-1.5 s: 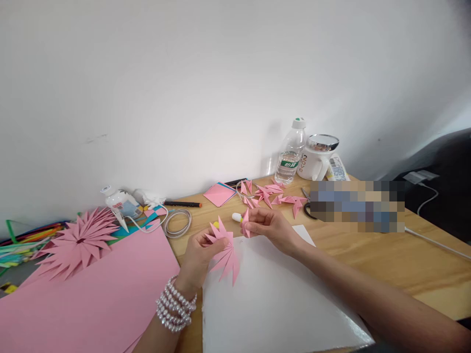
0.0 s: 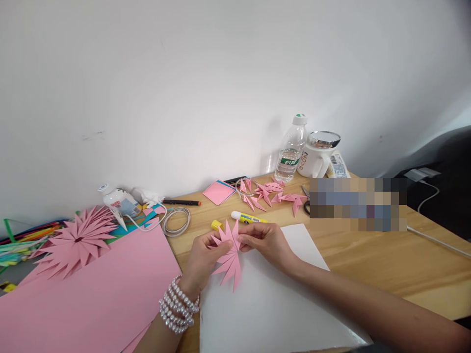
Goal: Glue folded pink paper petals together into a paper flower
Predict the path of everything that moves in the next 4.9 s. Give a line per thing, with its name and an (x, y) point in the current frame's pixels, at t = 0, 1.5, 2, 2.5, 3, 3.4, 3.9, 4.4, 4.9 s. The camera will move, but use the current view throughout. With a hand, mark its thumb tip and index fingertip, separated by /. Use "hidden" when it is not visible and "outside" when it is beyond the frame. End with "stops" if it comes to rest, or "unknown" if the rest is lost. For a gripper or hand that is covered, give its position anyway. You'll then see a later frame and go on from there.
partly assembled pink paper flower: (228, 255) (228, 255) (228, 258) (229, 258) (234, 254) (237, 259) (235, 256) (234, 255) (226, 252)
folded pink paper petal: (235, 234) (237, 234) (235, 236) (234, 234) (228, 231) (223, 238) (223, 233) hidden hidden
left hand: (251, 241)/(247, 243) (251, 241)/(245, 247) (253, 242)/(246, 250) (251, 241)/(247, 249) (248, 238)/(247, 242) (252, 243)/(248, 247) (250, 237)/(247, 245) (247, 236)/(241, 247) (240, 232)/(235, 243)
right hand: (253, 239)/(251, 236) (252, 249)/(254, 243) (252, 256)/(254, 246) (251, 252)/(253, 246) (249, 251)/(253, 247) (250, 254)/(255, 250) (251, 250)/(255, 245) (265, 222)/(261, 216) (264, 213)/(263, 211)

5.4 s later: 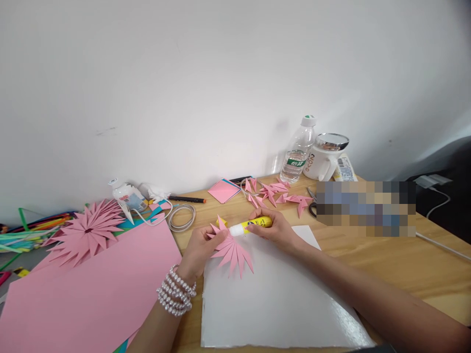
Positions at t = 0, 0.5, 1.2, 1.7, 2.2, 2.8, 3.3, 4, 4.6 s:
partly assembled pink paper flower: (231, 249) (229, 252) (230, 255) (231, 256) (235, 259) (235, 255) (235, 244) (238, 242) (239, 242)
yellow and white glue stick: (251, 226) (250, 228) (250, 227) (251, 222) (256, 227) (257, 225) (258, 215) (260, 220) (262, 222)
left hand: (246, 229)/(237, 241) (245, 231)/(233, 243) (247, 235)/(234, 245) (249, 235)/(236, 245) (252, 240)/(243, 251) (253, 239)/(246, 248) (244, 245)/(255, 242) (251, 262)/(261, 256) (254, 265)/(263, 255)
right hand: (262, 226)/(267, 221) (261, 231)/(267, 223) (262, 232)/(266, 224) (264, 225)/(268, 217) (267, 218)/(273, 226) (267, 213)/(278, 224) (279, 212)/(274, 208) (274, 211)/(275, 208) (274, 210)/(279, 210)

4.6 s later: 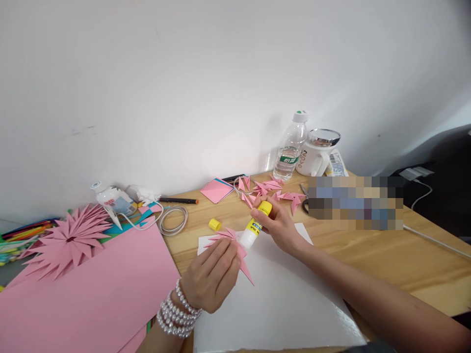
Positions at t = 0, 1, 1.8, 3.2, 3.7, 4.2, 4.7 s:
partly assembled pink paper flower: (232, 247) (234, 248) (218, 238) (223, 248) (224, 249) (223, 258) (227, 253)
left hand: (248, 271)/(257, 259) (244, 268)/(255, 257) (229, 235)/(227, 231) (240, 235)/(235, 243) stops
right hand: (268, 211)/(273, 210) (269, 209)/(279, 211) (271, 211)/(280, 209) (263, 228)/(276, 224) (264, 221)/(278, 212) (261, 231)/(272, 219) (265, 220)/(269, 222)

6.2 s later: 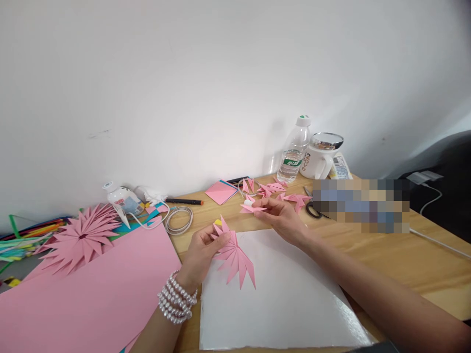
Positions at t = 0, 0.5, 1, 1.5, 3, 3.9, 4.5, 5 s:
partly assembled pink paper flower: (233, 253) (235, 253) (236, 255) (238, 258) (237, 258) (237, 256) (238, 260) (240, 259)
folded pink paper petal: (254, 209) (252, 226) (247, 231) (244, 233) (241, 233) (241, 230) (241, 232) (244, 233)
left hand: (246, 232)/(236, 243) (247, 234)/(238, 244) (253, 238)/(243, 246) (254, 240)/(246, 247) (253, 242)/(250, 243) (252, 240)/(248, 243) (256, 243)/(249, 245) (258, 243)/(251, 251)
right hand: (271, 212)/(269, 208) (267, 215)/(265, 213) (261, 228)/(264, 232) (258, 239)/(259, 239) (256, 241)/(254, 237) (258, 247)/(256, 238) (258, 250)/(260, 238) (259, 256)/(264, 234)

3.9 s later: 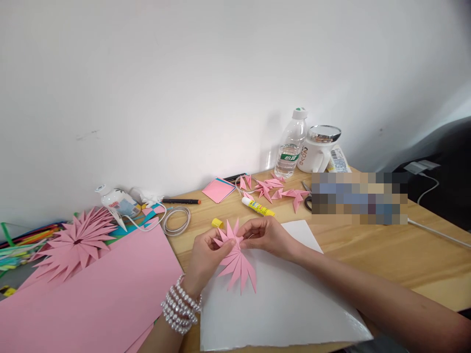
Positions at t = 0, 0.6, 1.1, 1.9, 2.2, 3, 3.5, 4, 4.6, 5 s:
partly assembled pink paper flower: (235, 257) (236, 260) (239, 260) (240, 266) (239, 255) (242, 256) (243, 258) (240, 252) (233, 251) (227, 249)
yellow and white glue stick: (258, 207) (258, 207) (258, 207) (258, 207) (258, 207) (258, 207) (258, 207) (258, 207) (254, 209) (246, 216)
left hand: (251, 240)/(247, 243) (254, 242)/(248, 245) (256, 243)/(250, 251) (260, 243)/(246, 257) (254, 239)/(248, 246) (256, 243)/(254, 242) (257, 244)/(252, 248) (254, 238)/(251, 242) (243, 233)/(240, 237) (237, 230)/(233, 234)
right hand: (256, 247)/(254, 238) (257, 250)/(258, 237) (258, 256)/(262, 233) (258, 257)/(259, 233) (253, 250)/(256, 237) (254, 247)/(254, 233) (253, 249)/(256, 236) (255, 237)/(258, 230) (275, 211)/(269, 205) (269, 205)/(268, 213)

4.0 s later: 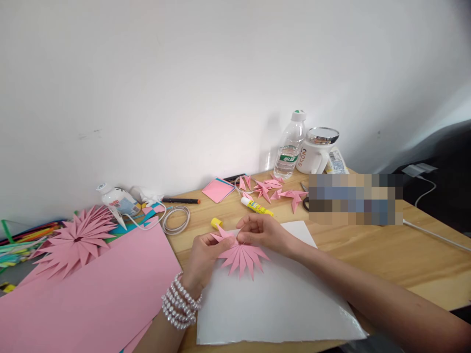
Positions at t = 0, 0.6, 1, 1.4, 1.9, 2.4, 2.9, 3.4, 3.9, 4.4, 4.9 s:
partly assembled pink paper flower: (239, 251) (232, 250) (226, 248) (229, 250) (230, 254) (229, 252) (230, 255) (230, 254) (229, 256) (231, 255) (230, 250)
yellow and white glue stick: (256, 207) (254, 209) (246, 215) (248, 222) (246, 229) (249, 220) (250, 218) (246, 228) (247, 230) (248, 226) (250, 220)
left hand: (252, 237)/(250, 242) (242, 232)/(239, 236) (236, 230)/(232, 234) (242, 231)/(236, 236) (244, 235)/(234, 241) (242, 233)/(233, 240) (244, 235)/(238, 236) (242, 232)/(238, 234) (243, 234)/(238, 238) (245, 234)/(237, 238) (241, 232)/(236, 234)
right hand: (253, 236)/(256, 230) (274, 211)/(268, 205) (268, 205)/(267, 213) (262, 215)/(265, 221) (258, 227)/(261, 225) (260, 221)/(264, 217) (260, 221)/(266, 215) (258, 233)/(264, 224) (259, 236)/(264, 226) (260, 233)/(266, 224) (262, 218)/(267, 219)

